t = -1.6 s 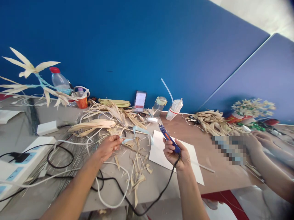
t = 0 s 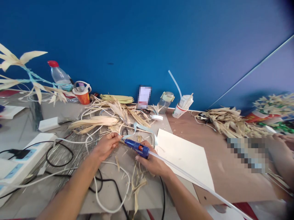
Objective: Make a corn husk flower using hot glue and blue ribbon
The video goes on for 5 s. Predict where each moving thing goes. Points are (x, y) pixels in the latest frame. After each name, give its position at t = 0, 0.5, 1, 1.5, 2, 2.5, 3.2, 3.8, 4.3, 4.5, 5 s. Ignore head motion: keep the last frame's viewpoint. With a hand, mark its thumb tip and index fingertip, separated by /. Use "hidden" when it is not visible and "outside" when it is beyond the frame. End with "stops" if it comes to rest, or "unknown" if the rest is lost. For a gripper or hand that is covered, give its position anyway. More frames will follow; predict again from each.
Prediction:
blue hot glue gun: (137, 148) (138, 149) (137, 149) (137, 149) (167, 140) (167, 143) stops
light blue ribbon strip: (139, 126) (138, 127) (138, 126) (139, 126) (139, 127) (138, 128) (140, 129) (144, 131) (144, 131) (144, 131) (143, 133)
left hand: (124, 136)/(119, 139) (123, 136)/(119, 139) (123, 135)/(118, 138) (123, 136)/(118, 138) (123, 136)/(118, 138) (123, 137)/(119, 139) (127, 142)/(124, 144) (128, 142)/(125, 146) (128, 141)/(123, 144) (128, 141)/(125, 143) (126, 142)/(124, 141)
right hand: (138, 156)/(139, 155) (138, 157)/(140, 156) (138, 158)/(141, 156) (138, 158)/(140, 157) (164, 140)/(161, 145) (176, 138)/(167, 151) (133, 136)/(129, 142) (129, 145)/(130, 150) (128, 146)/(126, 148) (128, 146)/(126, 149) (129, 149)/(129, 151)

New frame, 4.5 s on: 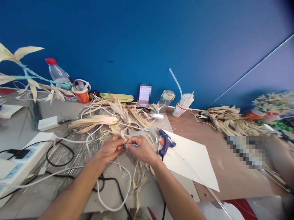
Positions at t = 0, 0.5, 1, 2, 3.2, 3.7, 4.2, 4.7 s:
light blue ribbon strip: (145, 130) (144, 132) (144, 132) (142, 132) (140, 134) (140, 134) (139, 134) (143, 134)
small corn husk flower stem: (124, 137) (123, 139) (123, 139) (124, 135) (126, 136) (125, 136) (134, 128) (129, 132)
left hand: (129, 140)/(126, 142) (127, 141)/(125, 140) (129, 146)/(124, 142) (124, 133)/(124, 137) (129, 140)/(130, 131) (129, 137)/(126, 130) (122, 130)/(124, 135) (129, 137)/(130, 136)
right hand: (129, 145)/(127, 148) (130, 147)/(130, 150) (131, 148)/(131, 150) (126, 144)/(122, 147) (128, 144)/(129, 147) (126, 145)/(125, 146) (134, 136)/(135, 140) (128, 140)/(129, 144)

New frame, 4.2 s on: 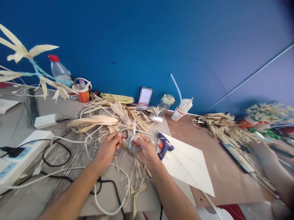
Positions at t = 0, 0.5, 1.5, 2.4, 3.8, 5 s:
light blue ribbon strip: (140, 136) (143, 136) (143, 136) (135, 139) (132, 135) (132, 140)
small corn husk flower stem: (134, 130) (129, 134) (130, 134) (126, 136) (116, 134) (116, 139)
left hand: (122, 132)/(124, 137) (129, 139)/(130, 138) (128, 138)/(130, 137) (130, 140)/(128, 144) (119, 139)/(120, 140) (117, 147)/(119, 150)
right hand: (135, 138)/(135, 142) (128, 142)/(129, 146) (128, 142)/(128, 144) (139, 133)/(138, 142) (133, 127)/(131, 128) (128, 125)/(131, 124)

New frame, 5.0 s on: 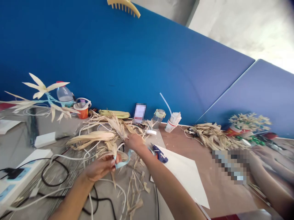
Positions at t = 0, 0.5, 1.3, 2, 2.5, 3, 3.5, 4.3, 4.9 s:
light blue ribbon strip: (129, 155) (128, 158) (128, 153) (132, 157) (133, 157) (134, 158) (135, 158) (137, 158) (140, 159)
small corn husk flower stem: (115, 154) (115, 156) (113, 148) (113, 146) (115, 146) (116, 146) (116, 147) (120, 151) (119, 151)
black-handled scissors: hidden (124, 142) (138, 159) (132, 170) (131, 170) (130, 169) (130, 170) (130, 170) (129, 172)
left hand: (115, 161)/(117, 164) (116, 162)/(118, 164) (116, 150)/(117, 150) (114, 148)/(115, 147) (117, 150)/(118, 148) (117, 148)/(120, 146) (118, 149)/(123, 148) (124, 152)/(127, 157) (122, 154)/(127, 159)
right hand: (125, 139)/(128, 139) (124, 146)/(126, 141) (143, 162)/(133, 153) (130, 177)/(126, 172) (129, 177)/(126, 173) (130, 178)/(127, 177) (129, 177)/(125, 172) (128, 180)/(125, 174) (129, 183)/(125, 177)

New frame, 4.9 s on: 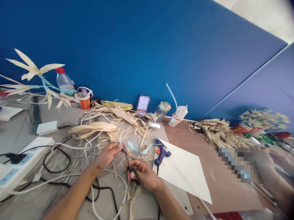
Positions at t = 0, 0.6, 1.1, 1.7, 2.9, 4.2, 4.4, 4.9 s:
small corn husk flower stem: (120, 142) (121, 143) (121, 143) (121, 143) (122, 145) (116, 138) (115, 138) (113, 136)
black-handled scissors: (130, 165) (128, 166) (127, 166) (126, 166) (129, 166) (141, 141) (129, 143) (140, 136)
left hand: (123, 145)/(128, 151) (124, 147)/(128, 153) (123, 147)/(127, 153) (124, 146)/(127, 150) (125, 150)/(129, 157) (119, 140)/(126, 138) (118, 140)/(124, 139) (116, 138)/(120, 137)
right hand: (130, 175)/(126, 169) (127, 179)/(124, 170) (125, 180)/(123, 169) (119, 180)/(120, 167) (128, 180)/(124, 170) (132, 148)/(137, 138) (125, 145)/(128, 137) (141, 140)/(140, 132)

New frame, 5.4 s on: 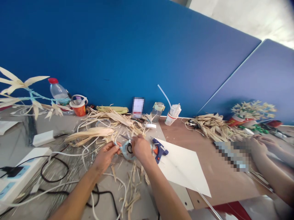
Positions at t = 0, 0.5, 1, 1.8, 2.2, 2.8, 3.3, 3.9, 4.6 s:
small corn husk flower stem: (115, 143) (120, 146) (120, 147) (119, 148) (123, 146) (123, 148) (121, 148) (125, 146) (125, 143)
black-handled scissors: (130, 146) (134, 140) stops
left hand: (120, 146)/(121, 145) (122, 148)/(123, 147) (121, 148)/(121, 147) (124, 149)/(122, 150) (121, 147)/(123, 144) (125, 150)/(124, 148) (122, 149)/(122, 149) (123, 148)/(124, 146) (124, 146)/(124, 150)
right hand: (133, 141)/(132, 142) (121, 151)/(124, 154) (123, 153)/(122, 161) (121, 156)/(123, 160) (122, 153)/(124, 159) (124, 156)/(125, 160) (120, 157)/(124, 163) (121, 151)/(124, 157) (131, 143)/(130, 141)

